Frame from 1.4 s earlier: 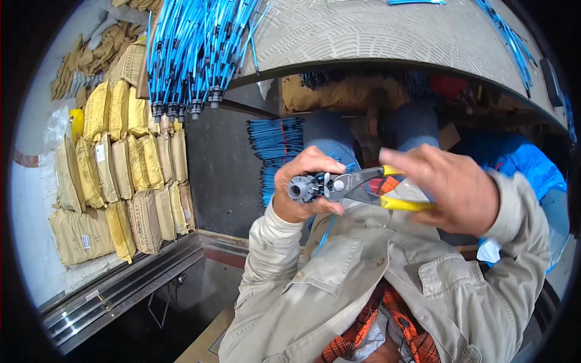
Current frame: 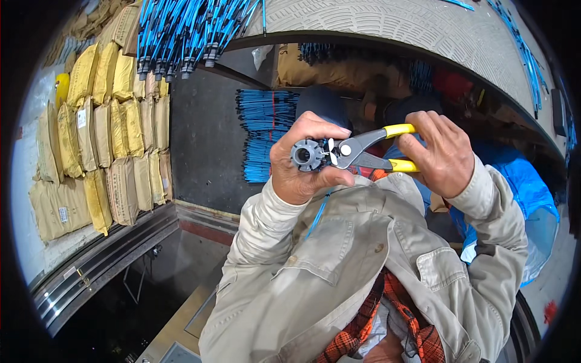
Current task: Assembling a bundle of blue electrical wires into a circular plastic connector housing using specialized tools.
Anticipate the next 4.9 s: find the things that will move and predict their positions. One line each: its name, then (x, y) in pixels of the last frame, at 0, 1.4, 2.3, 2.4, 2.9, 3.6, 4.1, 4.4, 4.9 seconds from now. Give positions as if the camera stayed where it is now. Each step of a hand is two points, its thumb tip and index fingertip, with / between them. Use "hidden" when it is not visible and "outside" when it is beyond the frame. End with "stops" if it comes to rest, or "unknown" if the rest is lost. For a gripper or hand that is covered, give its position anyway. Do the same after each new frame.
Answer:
yellow-handled cutting pliers: (372, 150) (407, 156) (440, 22) (453, 37) stops
bundle of blue ribs with black tips: (316, 162) (339, 167) (272, 133) (283, 138) (320, 185) (351, 187) (360, 205) (352, 203) (342, 201)
left hand: (357, 192)/(341, 133) (339, 198)/(337, 133) (179, 130)/(206, 93) (177, 144)/(199, 113) (273, 136)/(290, 127) (333, 189)/(335, 172) (341, 200)/(337, 192) (332, 187)/(327, 184) (273, 148)/(294, 155)
right hand: (406, 151)/(410, 137) (431, 175)/(428, 155) (441, 47)/(454, 25) (404, 103)/(407, 75) (330, 202)/(312, 188) (350, 181)/(342, 176) (375, 219)/(365, 209) (383, 224)/(377, 217) (386, 247)/(388, 242)

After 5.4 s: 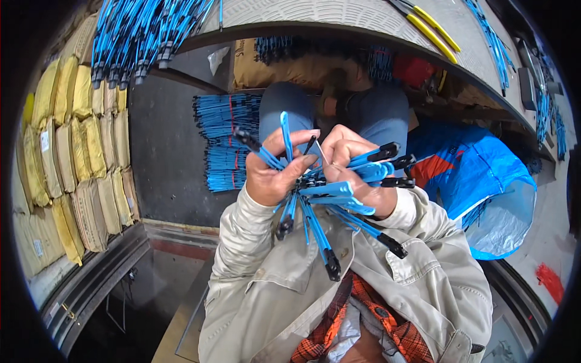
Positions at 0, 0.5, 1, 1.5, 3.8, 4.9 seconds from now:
bundle of blue ribs with black tips: (320, 186) (322, 188) (323, 190) (321, 180) (284, 168) (312, 200)
left hand: (313, 164)/(313, 136) (316, 166)/(316, 143) (316, 165)/(314, 143) (305, 161)/(309, 154) (277, 177)/(282, 166) (314, 205)/(322, 178)
right hand: (324, 175)/(339, 180) (326, 179)/(339, 184) (325, 180)/(336, 183) (312, 152)/(319, 143) outside (357, 161)/(303, 132)

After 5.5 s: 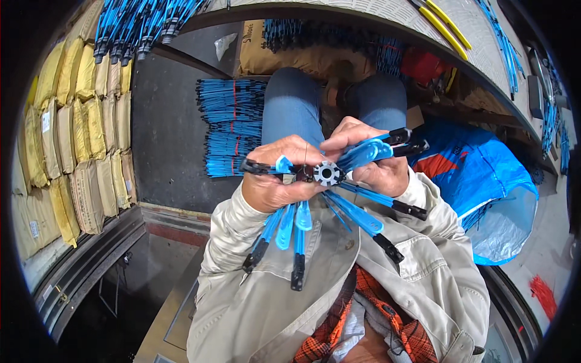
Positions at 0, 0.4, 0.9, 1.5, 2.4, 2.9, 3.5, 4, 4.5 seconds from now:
bundle of blue ribs with black tips: (322, 186) (324, 183) (325, 167) (316, 176) (316, 183) (319, 182) (322, 195) stops
gray notched plastic hub: (327, 173) (328, 173) (325, 151) (320, 161) (317, 168) (320, 168) (333, 188) (335, 187) (328, 183)
left hand: (323, 188)/(329, 160) (322, 187)/(326, 164) (324, 171)/(314, 154) (315, 186)/(302, 170) (311, 194)/(314, 158) (314, 193)/(314, 160) (318, 202)/(313, 171) (318, 196)/(315, 174) (310, 183)/(305, 176)
right hand: (346, 188)/(324, 139) (338, 178)/(326, 155) (339, 153)/(326, 137) (333, 162)/(322, 146) (327, 187)/(335, 133) (327, 188)/(331, 155) (337, 205)/(337, 178) (340, 207)/(336, 180) (337, 201)/(336, 167)

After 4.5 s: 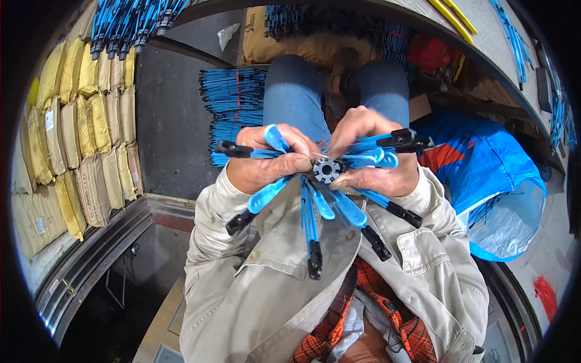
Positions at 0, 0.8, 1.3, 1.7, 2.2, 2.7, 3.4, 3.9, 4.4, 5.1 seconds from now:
yellow-handled cutting pliers: (449, 15) (449, 15) (449, 15) (449, 15) (449, 15) (449, 15) (449, 15) outside (446, 125) (382, 162)
bundle of blue ribs with black tips: (322, 178) (286, 130) (321, 142) (327, 145) (304, 180) (298, 179) (299, 166) (313, 144) (303, 140) (310, 157)
gray notched plastic hub: (327, 170) (289, 123) (324, 135) (334, 141) (305, 175) (294, 176) (299, 168) (314, 143) (301, 140) (306, 157)
left hand: (308, 170)/(304, 163) (300, 158)/(270, 116) (314, 149)/(314, 120) (331, 158)/(326, 128) (325, 202)/(315, 160) (328, 193)/(311, 163) (330, 169)/(315, 154) (343, 152)/(334, 134) (336, 154)/(328, 130) (340, 180)/(332, 139)
right hand: (335, 189)/(334, 152) (296, 137)/(300, 112) (340, 163)/(334, 127) (335, 160)/(342, 132) (340, 180)/(334, 177) (314, 178)/(320, 179) (320, 162)/(330, 160) outside/(441, 2) (430, 103)/(434, 74) (392, 137)/(394, 113)

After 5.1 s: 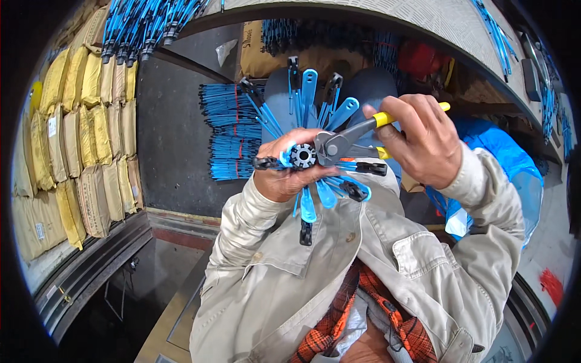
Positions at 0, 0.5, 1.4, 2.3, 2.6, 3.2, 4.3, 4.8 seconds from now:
yellow-handled cutting pliers: (368, 139) (373, 175) (375, 168) (362, 142) (355, 146) (372, 141) (456, 19) (447, 12)
bundle of blue ribs with black tips: (307, 156) (310, 171) (305, 167) (304, 158) (305, 158) (309, 152) outside hidden
gray notched plastic hub: (303, 156) (308, 170) (299, 167) (300, 158) (303, 158) (305, 153) hidden hidden
left hand: (336, 177)/(327, 138) (337, 206)/(337, 151) (337, 203)/(342, 155) (342, 179)/(326, 137) (343, 177)/(326, 136) (340, 188)/(334, 142) outside unknown
right hand: (382, 133)/(382, 111) (390, 180)/(388, 156) (390, 172)/(385, 148) (380, 148)/(383, 138) (366, 153)/(370, 144) (394, 161)/(405, 146) (455, 35)/(468, 34) (457, 39)/(462, 30)

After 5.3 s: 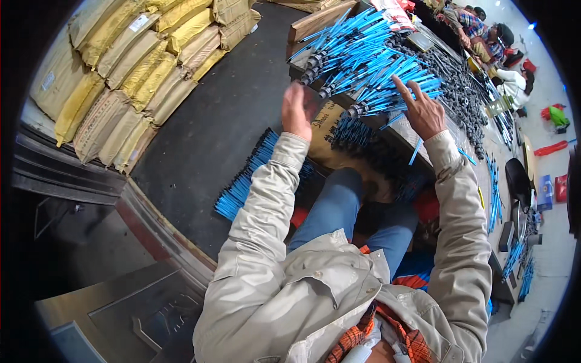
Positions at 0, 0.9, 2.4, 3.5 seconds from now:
left hand: (293, 87)/(299, 83) (288, 83)/(289, 74) (271, 83)/(275, 85) (432, 177)/(456, 165)
right hand: (412, 108)/(398, 81) (405, 75)/(391, 50) (405, 82)/(409, 62) (406, 190)/(406, 184)

